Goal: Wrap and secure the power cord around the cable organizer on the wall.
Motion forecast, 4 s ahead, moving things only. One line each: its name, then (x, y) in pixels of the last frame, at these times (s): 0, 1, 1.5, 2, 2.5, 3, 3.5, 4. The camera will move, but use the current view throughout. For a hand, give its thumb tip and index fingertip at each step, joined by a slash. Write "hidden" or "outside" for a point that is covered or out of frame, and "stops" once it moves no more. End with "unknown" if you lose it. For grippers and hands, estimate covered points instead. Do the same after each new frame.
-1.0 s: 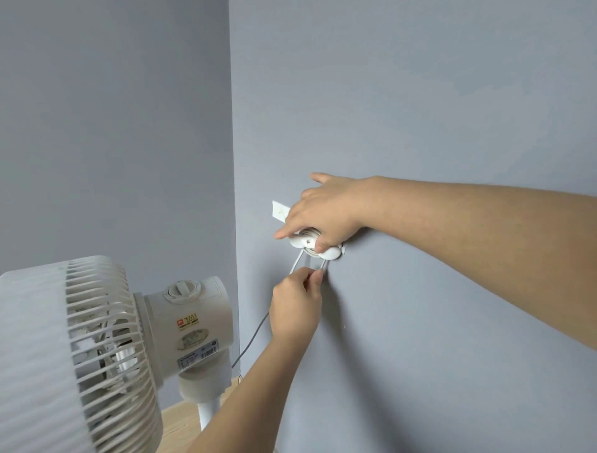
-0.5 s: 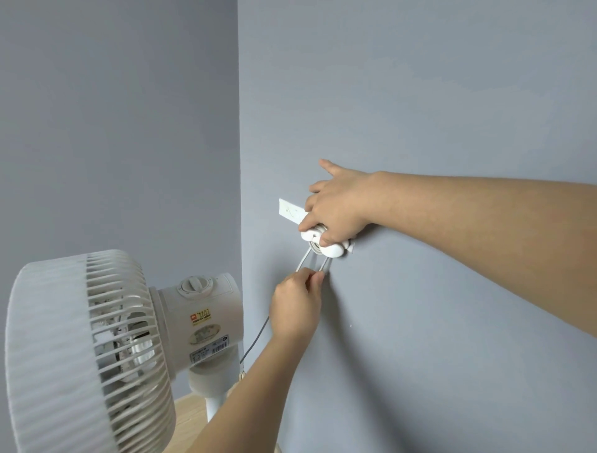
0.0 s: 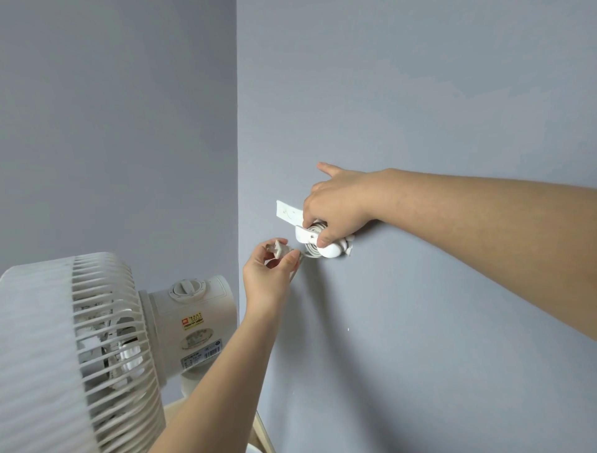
white power cord with plug: (282, 250) (284, 238) (306, 232) (302, 233) (305, 235) (306, 236) (311, 239) (310, 239)
left hand: (296, 253)/(288, 242) (291, 244)/(262, 249) (308, 246)/(307, 248) (307, 246)/(312, 252) (309, 246)/(313, 249) (313, 249)/(314, 249) stops
right hand: (314, 242)/(308, 230) (274, 224)/(274, 216) (291, 219)/(285, 222) (292, 233)/(300, 224) (296, 227)/(305, 219) (299, 228)/(309, 220) (305, 227)/(308, 221) (307, 226)/(313, 226)

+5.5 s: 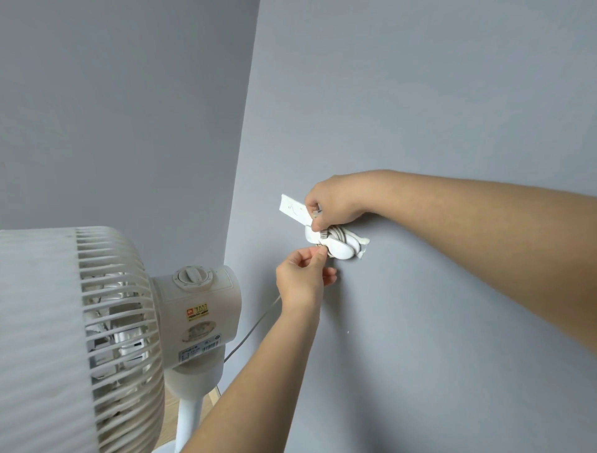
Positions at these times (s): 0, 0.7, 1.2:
left hand: (323, 249)/(323, 251) (283, 266)/(296, 256) (235, 270)/(249, 259)
right hand: (314, 226)/(323, 222) (333, 210)/(316, 208) (345, 244)/(319, 234)

